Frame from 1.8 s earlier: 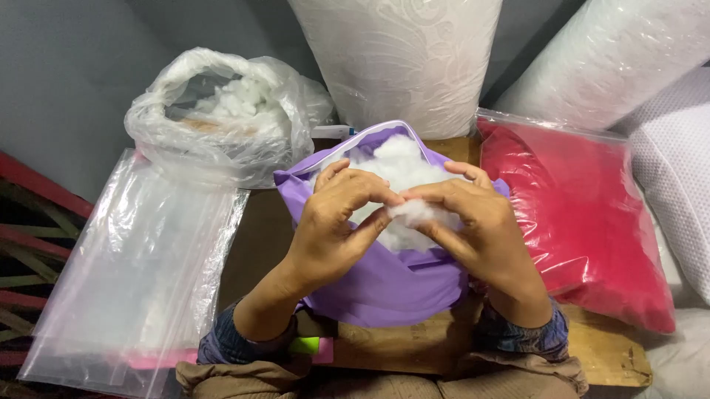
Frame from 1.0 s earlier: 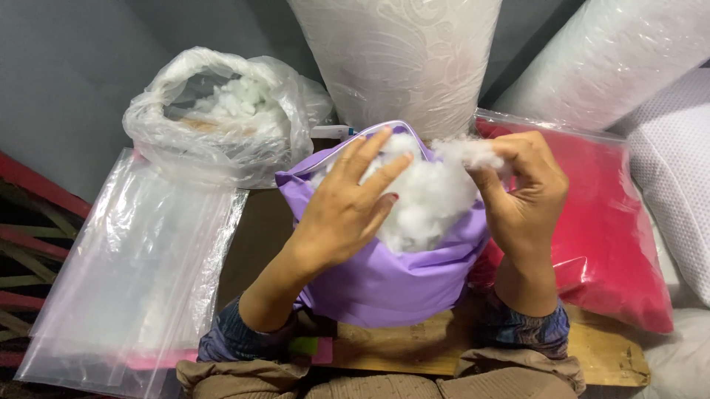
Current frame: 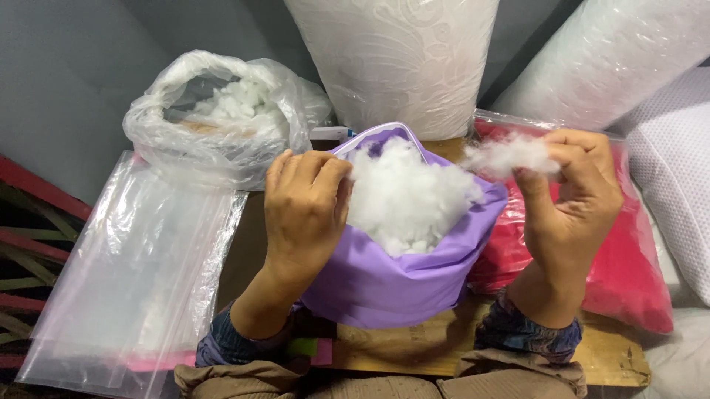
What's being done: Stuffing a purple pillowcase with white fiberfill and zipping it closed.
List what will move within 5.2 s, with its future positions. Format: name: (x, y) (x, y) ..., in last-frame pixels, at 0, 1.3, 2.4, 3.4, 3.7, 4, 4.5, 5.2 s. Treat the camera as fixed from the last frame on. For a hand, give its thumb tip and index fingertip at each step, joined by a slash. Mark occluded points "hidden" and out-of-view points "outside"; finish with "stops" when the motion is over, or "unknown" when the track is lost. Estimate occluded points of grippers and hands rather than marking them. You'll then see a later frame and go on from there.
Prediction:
white fiberfill clump: (444, 183) (388, 202) (383, 208) (374, 197) (376, 196) (380, 193) (402, 198) (394, 203)
left hand: (346, 172)/(346, 175) (337, 194)/(336, 189) (345, 216)/(358, 199) (335, 217)/(328, 195) (333, 195)/(330, 200) (349, 192)/(356, 157) (404, 222)/(406, 195) (358, 223)/(353, 182)
right hand: (521, 160)/(528, 155) (415, 248)/(405, 222) (400, 247)/(401, 226) (394, 222)/(391, 227) (393, 224)/(392, 222) (407, 211)/(407, 203) (421, 221)/(415, 185) (436, 194)/(432, 156)

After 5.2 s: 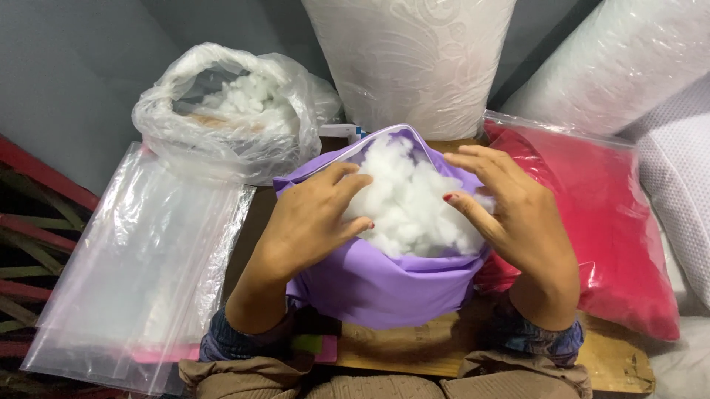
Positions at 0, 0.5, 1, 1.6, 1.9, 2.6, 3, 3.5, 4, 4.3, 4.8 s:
white fiberfill clump: (406, 204) (420, 200) (418, 197) (417, 195) (417, 195) (419, 202) (415, 202) (414, 194) (395, 197) (407, 197) (422, 192)
left hand: (369, 223)/(365, 182) (421, 235)/(422, 197) (388, 201)/(402, 177) (391, 195)/(396, 179) (400, 204)/(405, 184) (428, 222)/(423, 176) (403, 208)/(395, 206) (358, 173)/(356, 178) (359, 194)/(357, 194) (359, 193)/(361, 189) (408, 214)/(408, 172)
right hand: (451, 197)/(448, 159) (461, 236)/(458, 202) (453, 193)/(448, 171) (489, 261)/(471, 231) (442, 220)/(436, 204) (427, 206)/(446, 152) (438, 200)/(457, 156) (495, 156)/(500, 156) (418, 238)/(412, 201) (454, 202)/(445, 184) (448, 197)/(440, 165)

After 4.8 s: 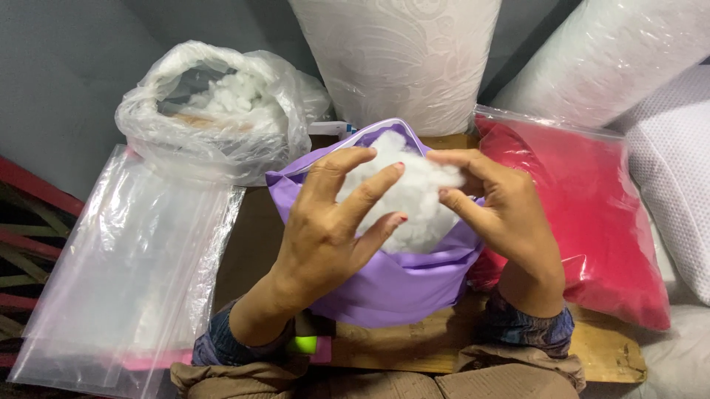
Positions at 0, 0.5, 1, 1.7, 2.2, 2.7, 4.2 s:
purple pillowcase: (384, 259) (384, 259) (384, 259) (370, 254) (378, 250) stops
white fiberfill clump: (415, 188) (392, 198) (373, 200) (373, 199) (393, 174) (398, 192) (412, 194)
left hand: (401, 211)/(400, 168) (380, 224)/(374, 230) (348, 223)/(352, 213) (316, 141)/(315, 143) (333, 156)/(331, 140) (370, 222)/(366, 225) (394, 226)/(376, 193)
right hand: (442, 193)/(433, 160) (433, 212)/(425, 203) (382, 232)/(374, 206) (402, 235)/(393, 188) (361, 219)/(346, 200) (428, 238)/(417, 191) (442, 169)/(444, 153)

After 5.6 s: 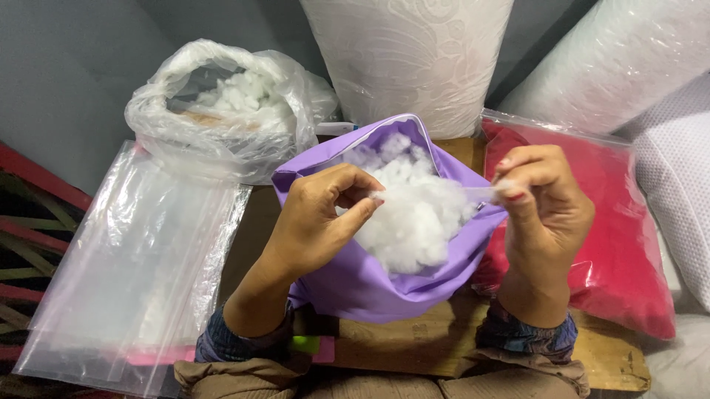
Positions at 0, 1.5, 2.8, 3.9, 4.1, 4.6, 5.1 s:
white fiberfill clump: (413, 208) (408, 207) (415, 209) (424, 201) (429, 198) (420, 204) (414, 202)
left hand: (373, 197)/(380, 193) (389, 213)/(389, 215) (367, 201)/(369, 197) (403, 236)/(410, 170) (389, 232)/(389, 225) (385, 197)/(377, 193) (372, 194)/(370, 192)
right hand: (514, 190)/(503, 186) (431, 208)/(426, 201) (461, 231)/(477, 215) (440, 199)/(449, 188) (482, 192)/(497, 179) (460, 228)/(464, 189) (469, 198)/(472, 191)

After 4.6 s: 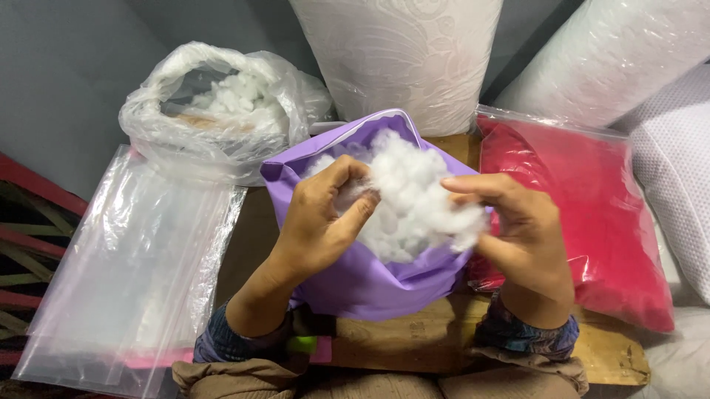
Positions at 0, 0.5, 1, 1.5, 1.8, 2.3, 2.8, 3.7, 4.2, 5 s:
white fiberfill clump: (410, 199) (404, 198) (398, 200) (408, 208) (402, 201) (410, 194) (389, 196) (393, 203) (394, 201) (406, 202)
left hand: (375, 193)/(368, 190) (363, 191)/(361, 189) (368, 199)/(378, 187) (379, 219)/(390, 199) (373, 191)/(370, 176) (376, 185)/(365, 177) (383, 190)/(370, 179) (388, 205)/(388, 201) (393, 206)/(401, 179) (372, 202)/(378, 197)
right hand: (452, 223)/(454, 184) (460, 192)/(463, 186) (421, 207)/(412, 202) (439, 221)/(438, 212) (444, 225)/(441, 210) (485, 181)/(492, 180) (399, 209)/(393, 175) (402, 212)/(405, 185) (406, 206)/(401, 195) (438, 207)/(438, 204)

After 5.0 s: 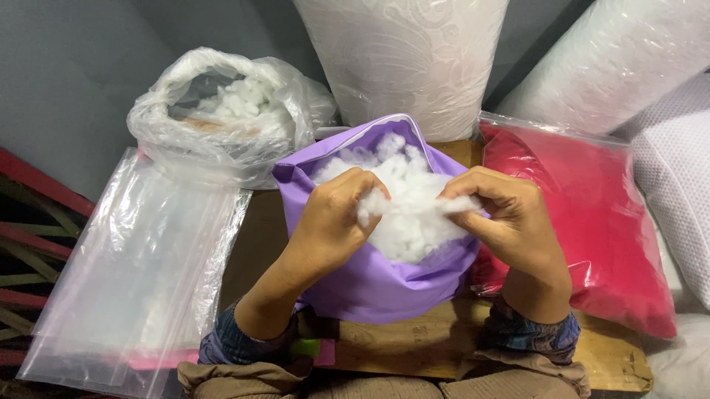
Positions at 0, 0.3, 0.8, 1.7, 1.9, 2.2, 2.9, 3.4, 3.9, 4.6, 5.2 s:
white fiberfill clump: (410, 204) (423, 204) (400, 194) (413, 209) (425, 211) (439, 200) (423, 190) (420, 200) (408, 208) (420, 201) (388, 203)
left hand: (376, 203)/(383, 199) (369, 211)/(373, 203) (390, 216)/(392, 139) (404, 226)/(403, 154) (393, 232)/(416, 182) (403, 265)/(408, 241) (414, 226)/(411, 195) (423, 227)/(402, 176) (389, 220)/(396, 166) (376, 204)/(382, 172) (370, 216)/(366, 224)
right hand: (442, 209)/(442, 206) (486, 206)/(482, 197) (419, 196)/(417, 190) (418, 210)/(415, 200) (456, 217)/(444, 198) (474, 202)/(495, 187) (419, 191)/(427, 182) (415, 204)/(421, 192) (392, 229)/(400, 184) (447, 195)/(459, 182) (394, 247)/(383, 215)

